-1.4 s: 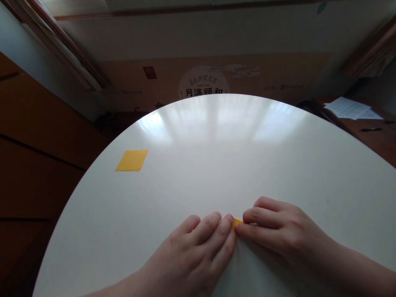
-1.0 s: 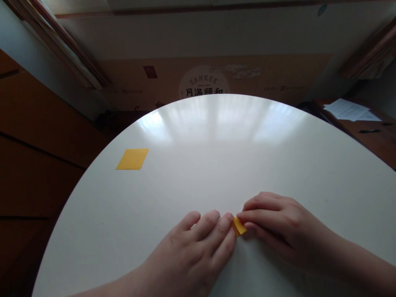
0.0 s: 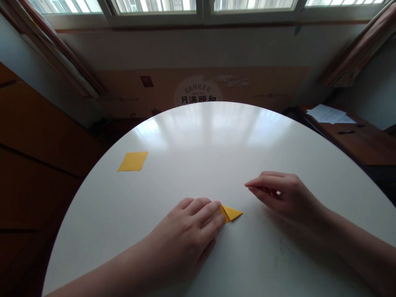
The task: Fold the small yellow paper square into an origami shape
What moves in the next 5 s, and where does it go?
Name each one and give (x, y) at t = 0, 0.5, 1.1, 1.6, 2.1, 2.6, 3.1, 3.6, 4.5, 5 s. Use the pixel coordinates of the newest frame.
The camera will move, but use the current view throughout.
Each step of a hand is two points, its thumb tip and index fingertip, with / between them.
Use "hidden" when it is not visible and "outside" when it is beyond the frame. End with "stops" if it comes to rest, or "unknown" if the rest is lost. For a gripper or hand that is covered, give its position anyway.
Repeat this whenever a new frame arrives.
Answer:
folded yellow origami paper: (230, 214) (225, 219) (226, 220) (221, 220) (218, 218) (218, 217) (220, 216) (226, 204) (239, 215) (233, 216)
left hand: (217, 236)/(229, 221) (217, 211)/(223, 208) (222, 212)/(214, 208) (211, 215)/(209, 214) (209, 209)/(215, 208) (210, 215)/(213, 211) (213, 220)/(218, 215) (227, 209)/(226, 206) (234, 206)/(229, 215) (231, 204)/(228, 205)
right hand: (253, 190)/(246, 192) (245, 182)/(240, 184) (236, 183)/(233, 186) (230, 222)/(224, 218) (229, 215)/(222, 213) (227, 214)/(220, 211) (228, 216)/(220, 211) (229, 207)/(228, 209) (244, 213)/(245, 221) (242, 233)/(244, 215)

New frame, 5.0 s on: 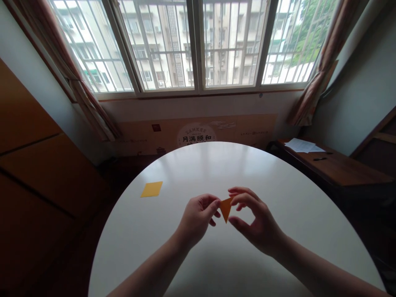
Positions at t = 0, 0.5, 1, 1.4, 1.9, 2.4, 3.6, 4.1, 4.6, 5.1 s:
folded yellow origami paper: (226, 208) (225, 206) (222, 209) (221, 210) (220, 211) (222, 212) (219, 217) (219, 226) stops
left hand: (224, 201)/(224, 206) (220, 198)/(223, 206) (221, 203)/(223, 211) (220, 205)/(222, 211) (220, 206)/(222, 212) (222, 210)/(221, 214) (216, 215)/(218, 215) (214, 222)/(219, 224) (214, 222)/(220, 227) (216, 223)/(221, 228)
right hand: (230, 214)/(231, 205) (231, 202)/(231, 208) (228, 208)/(227, 199) (229, 215)/(224, 210) (228, 214)/(223, 211) (227, 216)/(220, 210) (228, 217)/(226, 220) (227, 225)/(224, 230) (228, 227)/(224, 234) (228, 225)/(226, 233)

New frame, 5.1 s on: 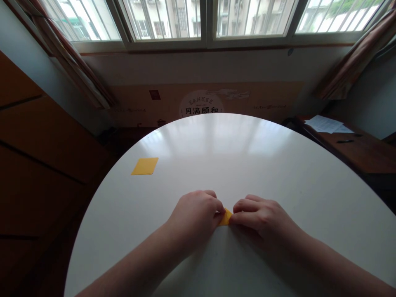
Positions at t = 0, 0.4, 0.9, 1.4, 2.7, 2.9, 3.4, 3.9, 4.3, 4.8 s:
left hand: (220, 215)/(226, 221) (220, 214)/(227, 220) (220, 216)/(226, 225) (222, 219)/(227, 228) (224, 218)/(229, 227) (224, 218)/(229, 228) (222, 217)/(223, 228) (221, 217)/(226, 227) (218, 217)/(224, 225) (222, 207)/(221, 206)
right hand: (237, 219)/(233, 228) (238, 220)/(232, 228) (236, 219)/(231, 226) (238, 220)/(232, 225) (237, 221)/(231, 224) (238, 224)/(235, 230) (235, 217)/(230, 223) (245, 226)/(243, 237) (253, 219)/(248, 227) (237, 220)/(234, 217)

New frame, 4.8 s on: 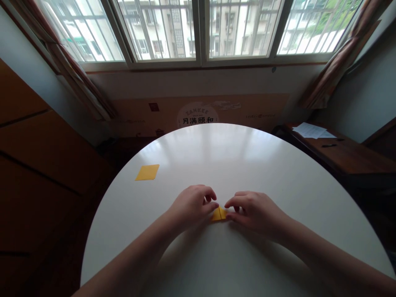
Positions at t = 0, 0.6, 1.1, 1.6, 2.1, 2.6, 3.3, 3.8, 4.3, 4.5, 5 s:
folded yellow origami paper: (219, 214) (221, 211) (221, 209) (219, 209) (222, 210) (227, 214) (228, 212) (228, 214) (245, 193) (235, 202) (234, 223)
left hand: (216, 204)/(215, 204) (216, 216)/(217, 215) (216, 212)/(214, 211) (214, 212)/(214, 209) (213, 212)/(216, 209) (218, 211)/(218, 213) (219, 209)/(223, 211) (217, 212)/(221, 215) (214, 196)/(214, 199) (226, 200)/(224, 200) (232, 219)/(225, 221)
right hand: (229, 214)/(226, 213) (229, 214)/(221, 211) (226, 212)/(219, 206) (228, 212)/(219, 207) (229, 212)/(224, 208) (229, 209)/(225, 208) (230, 209)/(228, 211) (234, 209)/(232, 212) (247, 188)/(248, 193) (238, 195)/(238, 199) (237, 218)/(234, 221)

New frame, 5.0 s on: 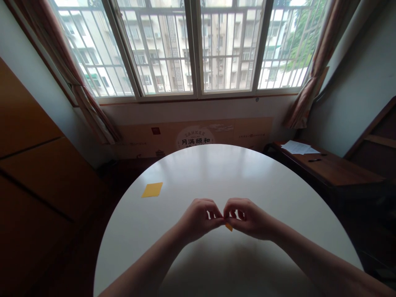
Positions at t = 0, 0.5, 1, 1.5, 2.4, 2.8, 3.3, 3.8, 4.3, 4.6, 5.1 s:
folded yellow origami paper: (228, 225) (230, 231) (227, 218) (226, 213) (225, 217) (225, 220) (222, 214) (223, 211) (224, 217) (225, 206) (223, 205)
left hand: (227, 222)/(222, 224) (231, 227)/(221, 228) (225, 214)/(217, 217) (224, 206)/(218, 211) (225, 214)/(224, 217) (224, 216)/(225, 219) (220, 209)/(219, 212) (221, 199)/(216, 205) (228, 209)/(222, 215) (224, 203)/(221, 209) (224, 207)/(221, 210)
right hand: (231, 221)/(228, 223) (233, 226)/(231, 229) (234, 208)/(235, 211) (227, 208)/(229, 209) (229, 216)/(228, 217) (230, 219)/(229, 221) (236, 217)/(236, 219) (230, 207)/(224, 197) (224, 217)/(224, 214) (224, 209)/(226, 210) (226, 212)/(222, 192)

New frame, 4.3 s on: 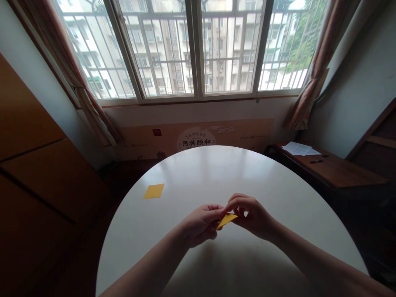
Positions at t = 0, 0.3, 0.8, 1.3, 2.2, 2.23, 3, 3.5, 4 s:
folded yellow origami paper: (226, 219) (226, 208) (225, 207) (225, 208) (224, 214) (223, 214) (224, 207) stops
left hand: (230, 211)/(224, 217) (226, 205)/(223, 211) (225, 209)/(223, 212) (227, 211)/(223, 212) (222, 214)/(220, 212) (221, 214)/(220, 212) (227, 210)/(224, 209) stops
right hand: (226, 219)/(226, 216) (226, 211)/(228, 212) (228, 214)/(223, 194) (228, 212)/(223, 195) (229, 221)/(222, 190) (229, 220)/(223, 190) (226, 209)/(225, 206) (226, 209)/(224, 207) (225, 210)/(224, 209)

